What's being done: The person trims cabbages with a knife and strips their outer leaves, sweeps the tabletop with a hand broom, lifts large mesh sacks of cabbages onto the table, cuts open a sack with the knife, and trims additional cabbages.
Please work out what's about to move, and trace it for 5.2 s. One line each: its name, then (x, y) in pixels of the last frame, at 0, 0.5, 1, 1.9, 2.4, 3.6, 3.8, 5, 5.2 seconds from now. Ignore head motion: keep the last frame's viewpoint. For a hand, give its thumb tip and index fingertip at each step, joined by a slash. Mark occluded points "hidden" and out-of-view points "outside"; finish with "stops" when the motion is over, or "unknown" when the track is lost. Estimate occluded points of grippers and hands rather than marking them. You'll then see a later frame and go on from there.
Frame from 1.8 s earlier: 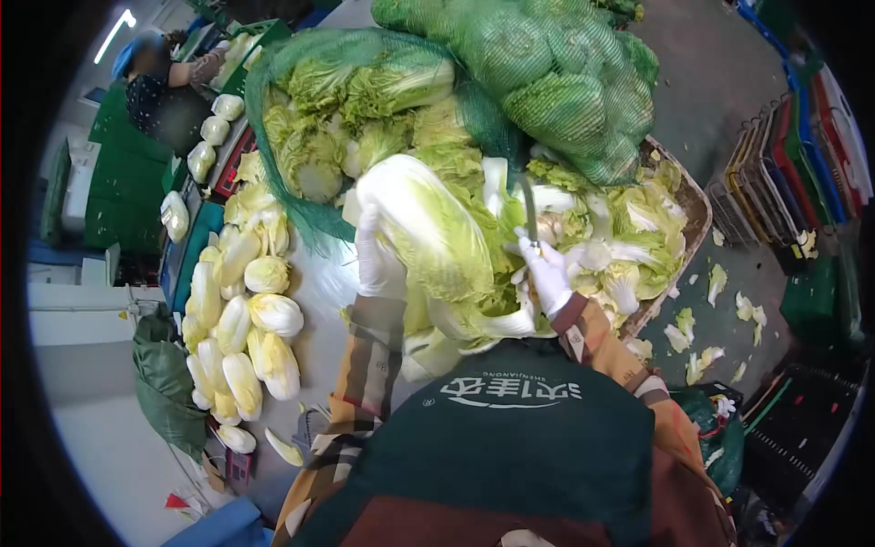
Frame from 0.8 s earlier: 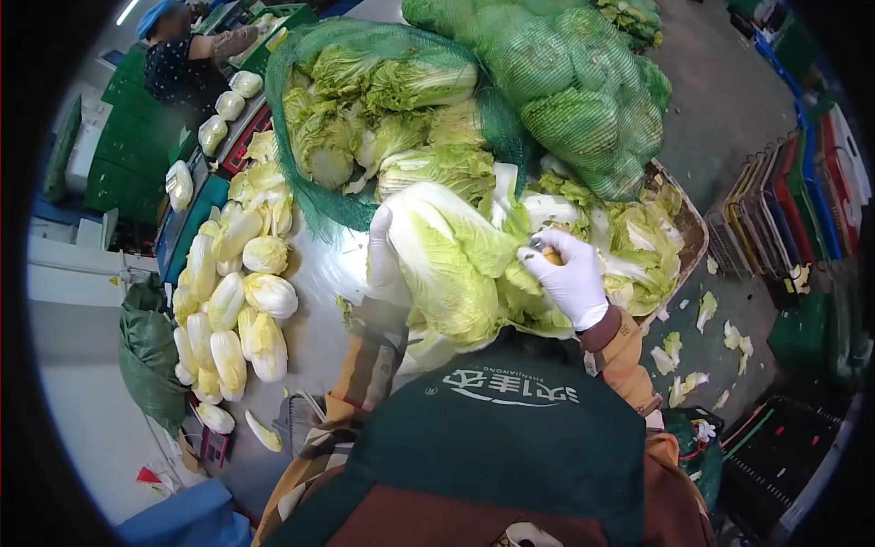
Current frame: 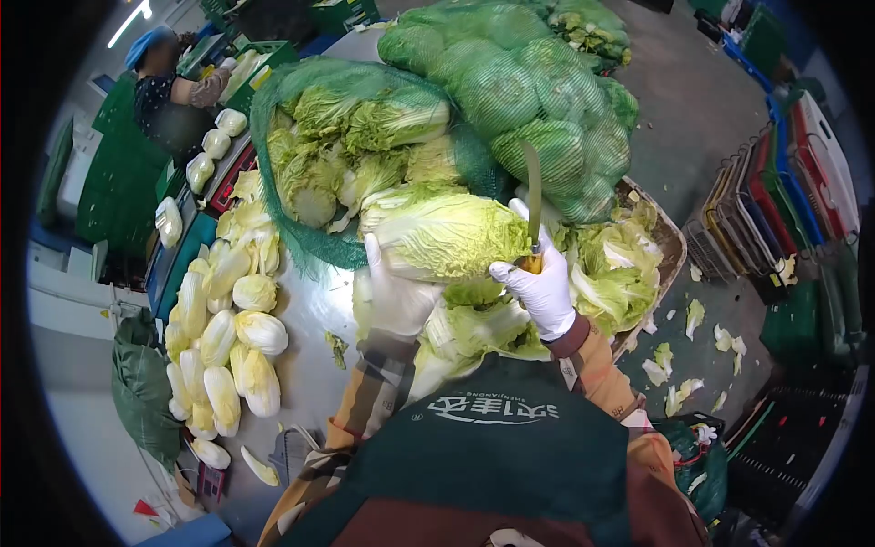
curved knife with yellow handle: (533, 212) (552, 208) (467, 252) (602, 237) (515, 260) (584, 237) (623, 257) (567, 290) (643, 309)
napa cabbage with pale green leaves: (448, 235) (468, 251) (424, 245) (419, 231) (451, 228) (451, 235) (400, 243) (189, 353) (189, 353)
large napa cabbage with brownish stem: (410, 196) (410, 196) (410, 196) (410, 196) (410, 196) (410, 196) (410, 196) (402, 215) (410, 215)
left hand: (367, 234)/(421, 213) (407, 278)/(459, 271) (411, 292)/(429, 276) (403, 258)/(430, 250) (419, 265)/(444, 251) (427, 263)/(456, 248) (367, 269)/(406, 251) (375, 194)/(353, 207) (378, 198)/(366, 221)
right hand: (493, 266)/(514, 209) (543, 216)/(518, 219) (444, 278)/(461, 258) (545, 277)/(558, 275) (487, 289)/(504, 262) (536, 280)/(547, 264) (601, 268)/(614, 258) (558, 310)/(560, 292) (633, 314)/(636, 303)

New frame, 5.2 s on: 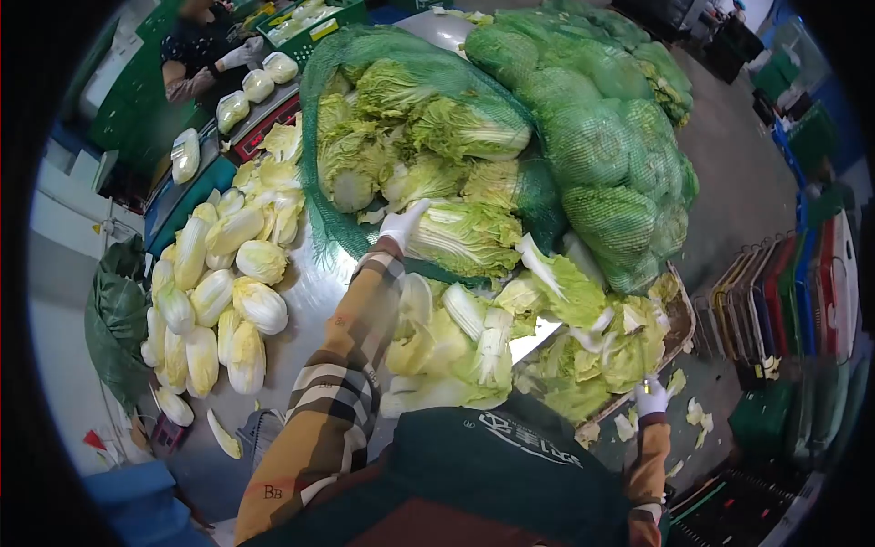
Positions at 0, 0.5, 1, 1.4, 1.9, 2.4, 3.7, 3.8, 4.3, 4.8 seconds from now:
curved knife with yellow handle: (645, 382) (571, 264) (558, 294) (505, 304) (541, 272) hidden (543, 339) (546, 346) (569, 349) (551, 373)
large napa cabbage with brownish stem: (462, 238) (563, 267) (552, 328) (572, 359) (541, 376) (587, 375) (583, 338) (584, 338) (594, 353) (543, 373)
left hand: (426, 203)/(402, 220) (500, 303)/(479, 236) (490, 348)/(494, 323) (475, 288)/(482, 289) (450, 360)/(435, 327) (511, 380)/(503, 308) (510, 366)/(496, 299) (510, 367)/(497, 300) (508, 374)/(496, 305) (463, 371)/(460, 346)
right hand: (636, 384)/(641, 373) (551, 285)/(572, 263) (543, 322)/(558, 301) (512, 349)/(528, 318) (541, 315)/(554, 303) (608, 359)/(610, 360) (546, 371)/(555, 363) (545, 368)/(553, 361) (559, 359)/(574, 329) (543, 383)/(567, 333)

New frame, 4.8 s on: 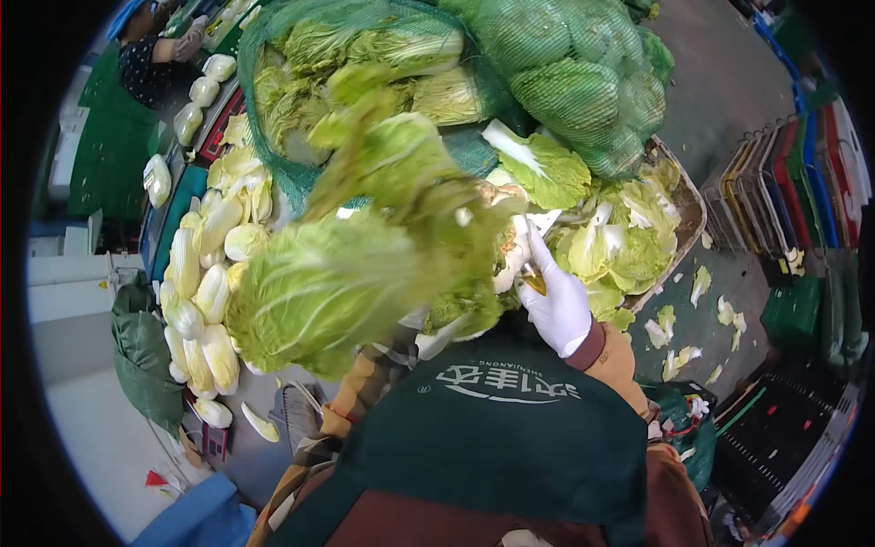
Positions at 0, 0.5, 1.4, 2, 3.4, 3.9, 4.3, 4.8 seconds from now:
curved knife with yellow handle: (529, 273) (528, 262) (508, 253) (481, 273) (587, 196) (559, 153) (438, 239) (590, 227)
large napa cabbage with brownish stem: (444, 253) (438, 250) (391, 234) (398, 245) (421, 213) (446, 231) (467, 234) (454, 273)
left hand: (438, 291)/(436, 266) (390, 309)/(391, 289) (437, 261)/(424, 246) (424, 235)/(430, 212) (362, 251)/(382, 221) (391, 263)/(397, 225) (434, 297)/(416, 241) (380, 320)/(376, 251)
right hand: (524, 287)/(537, 223) (521, 282)/(523, 219) (495, 270)/(502, 214) (471, 281)/(482, 215) (589, 237)/(584, 216) (534, 204)/(537, 182) (491, 266)/(496, 208) (565, 245)/(579, 194)

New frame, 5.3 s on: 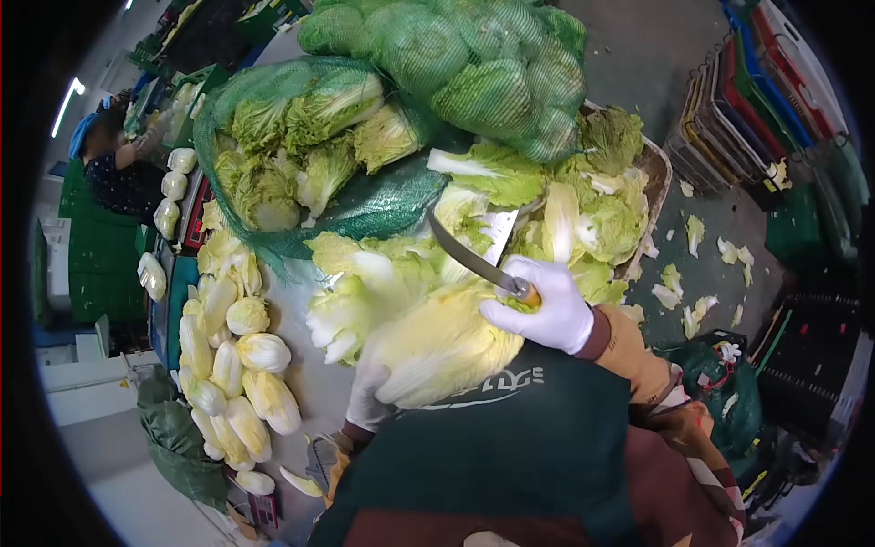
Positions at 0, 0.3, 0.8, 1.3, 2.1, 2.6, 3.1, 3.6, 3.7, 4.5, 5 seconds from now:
curved knife with yellow handle: (479, 263) (707, 209) (551, 248) (589, 258) (540, 226) (612, 194) (410, 240) (541, 241) (545, 240) (518, 236) (512, 249)
large napa cabbage with brownish stem: (444, 342) (452, 342) (460, 348) (457, 345) (385, 281) (316, 223) (337, 232) (219, 341) (193, 364) (194, 346) (194, 346)
leafy green napa cabbage: (269, 198) (269, 198) (269, 198) (269, 198) (269, 198) (269, 198) (269, 198) (269, 198) (269, 198) (263, 193) (273, 233)
left hand: (383, 370)/(393, 324) (378, 384)/(385, 340) (384, 378)/(391, 325) (388, 382)/(391, 328) (376, 296)/(412, 278) (280, 286)/(254, 277) (316, 292)/(272, 288) (201, 379)/(202, 368) (184, 403)/(187, 392) (264, 187)/(231, 165) (270, 251)/(244, 222)
right hand: (490, 308)/(505, 290) (684, 196)/(680, 210) (527, 265)/(526, 254) (554, 283)/(554, 271) (529, 259)/(534, 254) (592, 227)/(604, 216) (426, 272)/(422, 259) (525, 248)/(525, 246) (530, 247)/(531, 244) (518, 271)/(520, 268) (514, 283)/(516, 280)

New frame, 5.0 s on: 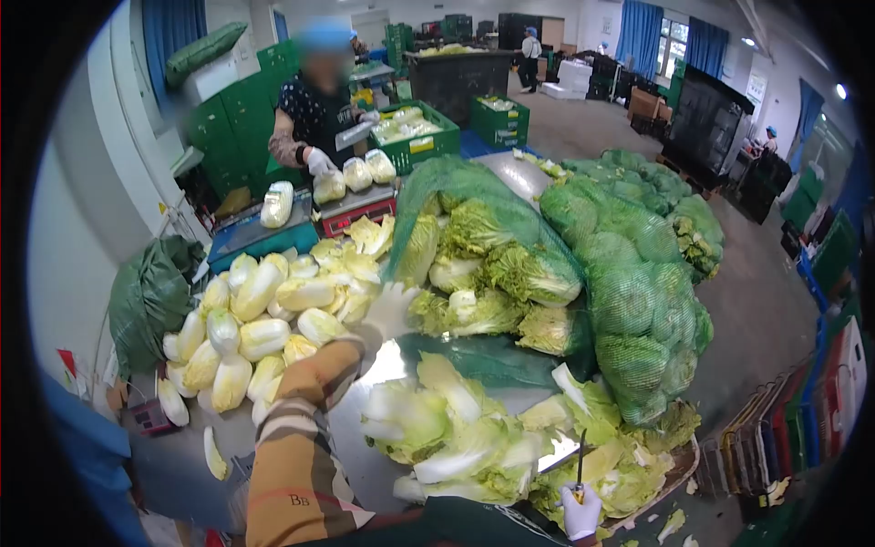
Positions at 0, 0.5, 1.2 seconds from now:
curved knife with yellow handle: (580, 468) (591, 428) (573, 459)
leafy green napa cabbage: (417, 312) (512, 417) (501, 410)
left hand: (416, 329)/(420, 290) (503, 441)/(486, 392) (513, 407)/(505, 377)
right hand: (564, 489)/(566, 488) (567, 448)/(580, 434) (566, 473)/(570, 467)

